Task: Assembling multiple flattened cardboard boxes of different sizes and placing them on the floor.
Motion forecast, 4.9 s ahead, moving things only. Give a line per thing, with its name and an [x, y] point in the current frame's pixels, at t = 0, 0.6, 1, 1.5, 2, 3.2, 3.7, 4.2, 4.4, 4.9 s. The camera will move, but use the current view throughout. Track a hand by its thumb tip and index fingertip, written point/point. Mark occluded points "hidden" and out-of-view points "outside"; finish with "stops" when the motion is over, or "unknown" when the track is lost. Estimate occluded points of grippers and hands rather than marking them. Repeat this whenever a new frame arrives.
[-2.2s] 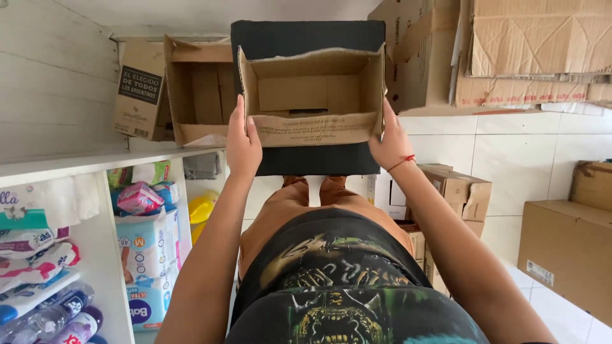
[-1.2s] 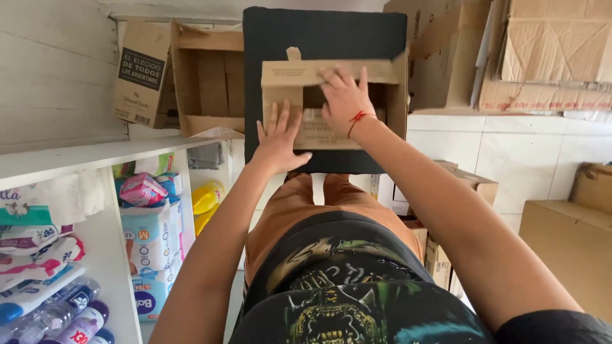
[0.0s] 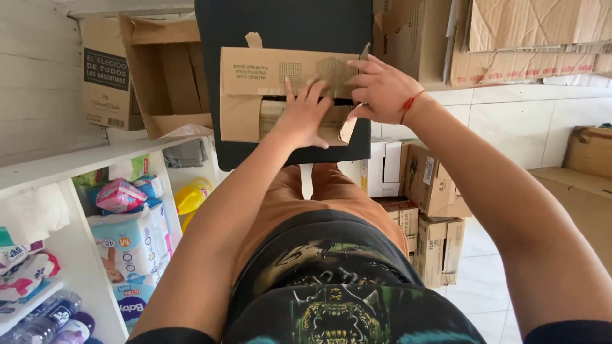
small cardboard box with green print: [291, 97] [292, 102] [285, 101] [285, 99] [301, 105] [372, 170] [388, 176] [394, 165] stops
medium creased plain cardboard box: [540, 23] [540, 23] [540, 23] [540, 23] [540, 23] [540, 23] [540, 23] [540, 23] [540, 23] outside
left hand: [327, 149]/[328, 104] [316, 147]/[327, 129] [324, 140]/[328, 107] [232, 92]/[210, 94] [276, 98]/[248, 87] [395, 163]/[396, 147] [386, 174]/[390, 164] [435, 149]/[447, 131] [430, 87]/[439, 58] [505, 62]/[502, 11]
right hand: [348, 122]/[358, 102] [358, 97]/[371, 96] [337, 87]/[326, 54] [335, 100]/[361, 82] [350, 118]/[367, 114] [384, 203]/[387, 206] [388, 194]/[394, 205] [455, 167]/[469, 158] [482, 119]/[502, 104] outside/[547, 15]

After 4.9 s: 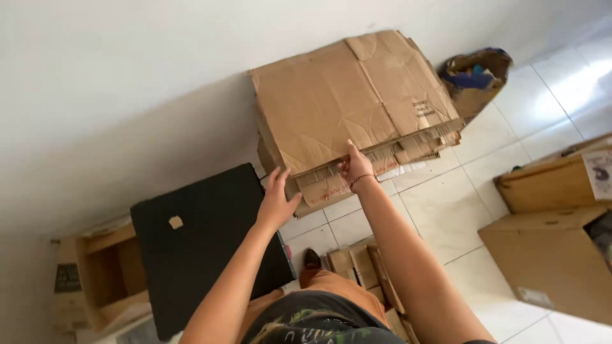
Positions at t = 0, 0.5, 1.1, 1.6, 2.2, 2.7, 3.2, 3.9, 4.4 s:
medium creased plain cardboard box: [352, 100] [244, 146] [100, 275] [122, 257] [110, 272] [116, 270] [126, 270] [136, 272] [129, 274]
left hand: [302, 195]/[289, 169] [244, 205]/[215, 184] [50, 341]/[42, 296] [82, 312]/[90, 298] [78, 340]/[57, 321] [86, 326]/[54, 309] [144, 308]/[144, 285] [210, 260]/[198, 244] [223, 263]/[199, 242]
right hand: [350, 140]/[346, 150] [260, 143]/[248, 165] [110, 200]/[132, 188] [209, 257]/[205, 215] [237, 218]/[226, 195] [136, 245]/[112, 232] [121, 221]/[113, 227] [234, 238]/[198, 235] [249, 246]/[243, 230]

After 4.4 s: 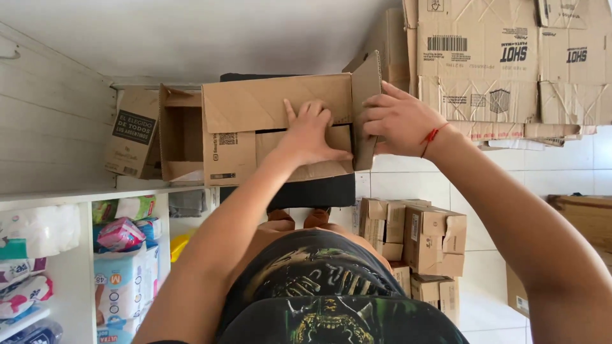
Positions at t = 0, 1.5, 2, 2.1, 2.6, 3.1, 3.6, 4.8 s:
medium creased plain cardboard box: [287, 127] [298, 121] [290, 109] [281, 115] [278, 118] [284, 117] [288, 114] [289, 129]
left hand: [353, 158]/[329, 129] [202, 109]/[208, 108] [239, 151]/[207, 122] [234, 149]/[204, 123] [233, 150]/[213, 127] [228, 156]/[220, 121] [236, 125]/[232, 127] [324, 172]/[307, 131]
right hand: [373, 153]/[373, 135] [389, 102]/[378, 101] [353, 145]/[363, 132] [346, 149]/[358, 132] [344, 155]/[345, 127] [350, 169]/[354, 139] [344, 153]/[353, 126] [329, 176]/[300, 135]

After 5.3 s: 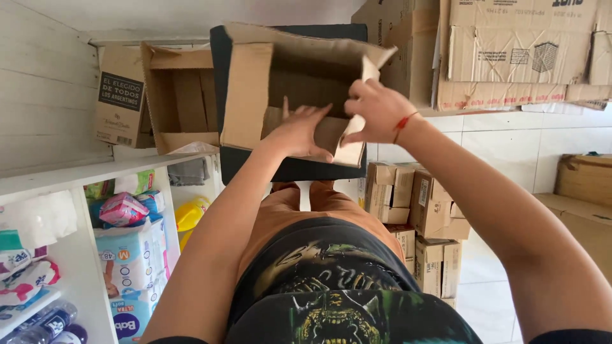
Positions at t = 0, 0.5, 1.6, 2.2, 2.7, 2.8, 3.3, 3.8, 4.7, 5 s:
medium creased plain cardboard box: [298, 96] [300, 92] [273, 98] [273, 96] [282, 106] [282, 104] [282, 104] [280, 102] [287, 101] [309, 98]
left hand: [339, 163]/[329, 107] [332, 155]/[335, 114] [309, 121]/[295, 86] [322, 120]/[322, 63] [273, 124]/[270, 106] [242, 124]/[246, 112] [253, 119]/[219, 88] [191, 117]/[187, 76] [238, 127]/[206, 115] [240, 97]/[225, 97]
right hand: [347, 147]/[355, 115] [389, 99]/[408, 101] [318, 126]/[316, 90] [320, 121]/[322, 95] [310, 130]/[310, 100] [310, 126]/[312, 97] [258, 101]/[239, 77] [246, 77]/[236, 65] [238, 106]/[232, 79] [343, 87]/[357, 55]

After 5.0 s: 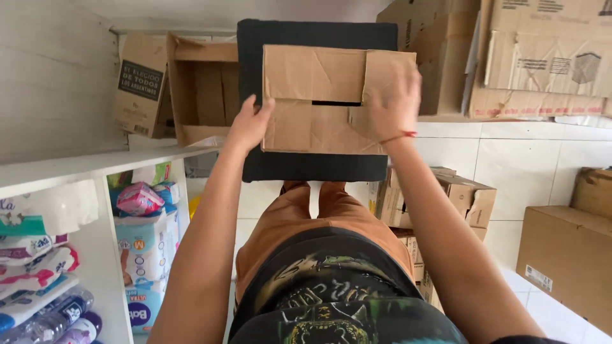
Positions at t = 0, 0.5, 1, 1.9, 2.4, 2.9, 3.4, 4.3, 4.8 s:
medium creased plain cardboard box: [337, 100] [329, 111] [385, 164] [494, 255] [488, 224] [495, 222] stops
cardboard box printed SHOT: [553, 46] [553, 46] [553, 46] [553, 46] [553, 46] [553, 46] [553, 46] outside outside
left hand: [271, 98]/[252, 96] [282, 95]/[269, 93] [377, 137]/[359, 125] [528, 248]/[528, 222] [490, 225]/[492, 208] [503, 228]/[509, 211] [501, 183]/[512, 152] [525, 107]/[549, 83] [483, 136]/[486, 99]
right hand: [374, 91]/[392, 60] [381, 127]/[396, 120] [428, 220]/[431, 215] [513, 317]/[502, 316] [478, 260]/[479, 268] [474, 262]/[482, 272] [509, 210]/[523, 200] [557, 74]/[564, 79] [458, 110]/[477, 92]

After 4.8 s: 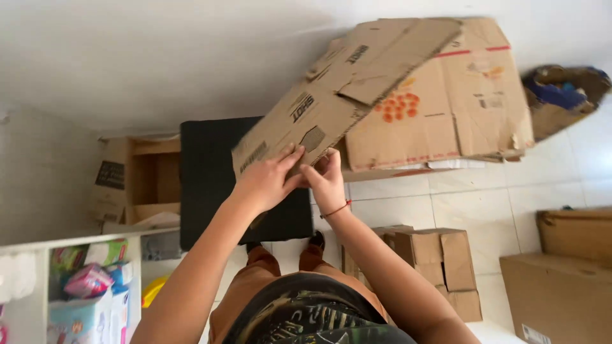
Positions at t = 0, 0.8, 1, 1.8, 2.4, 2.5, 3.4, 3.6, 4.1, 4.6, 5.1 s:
cardboard box printed SHOT: [339, 105] [272, 136] [277, 129] [258, 124] [262, 150] [266, 152] [264, 154] [250, 146] [249, 150] [258, 158] [245, 182]
left hand: [304, 177]/[305, 152] [208, 183]/[215, 171] [186, 170]/[191, 157] [146, 141]/[155, 128] [202, 116]/[215, 111] [198, 117]/[193, 94] [188, 196]/[189, 185] [184, 186]/[157, 158] [209, 137]/[158, 107] [204, 154]/[177, 122] [186, 141]/[168, 134]
right hand: [305, 163]/[318, 149] [238, 166]/[267, 161] [242, 160]/[261, 157] [245, 161]/[274, 119] [221, 211]/[228, 169] [231, 195]/[248, 157] [223, 171]/[233, 160] [265, 165]/[266, 138] [275, 191]/[262, 183] [239, 152]/[233, 102] [223, 124]/[240, 103]

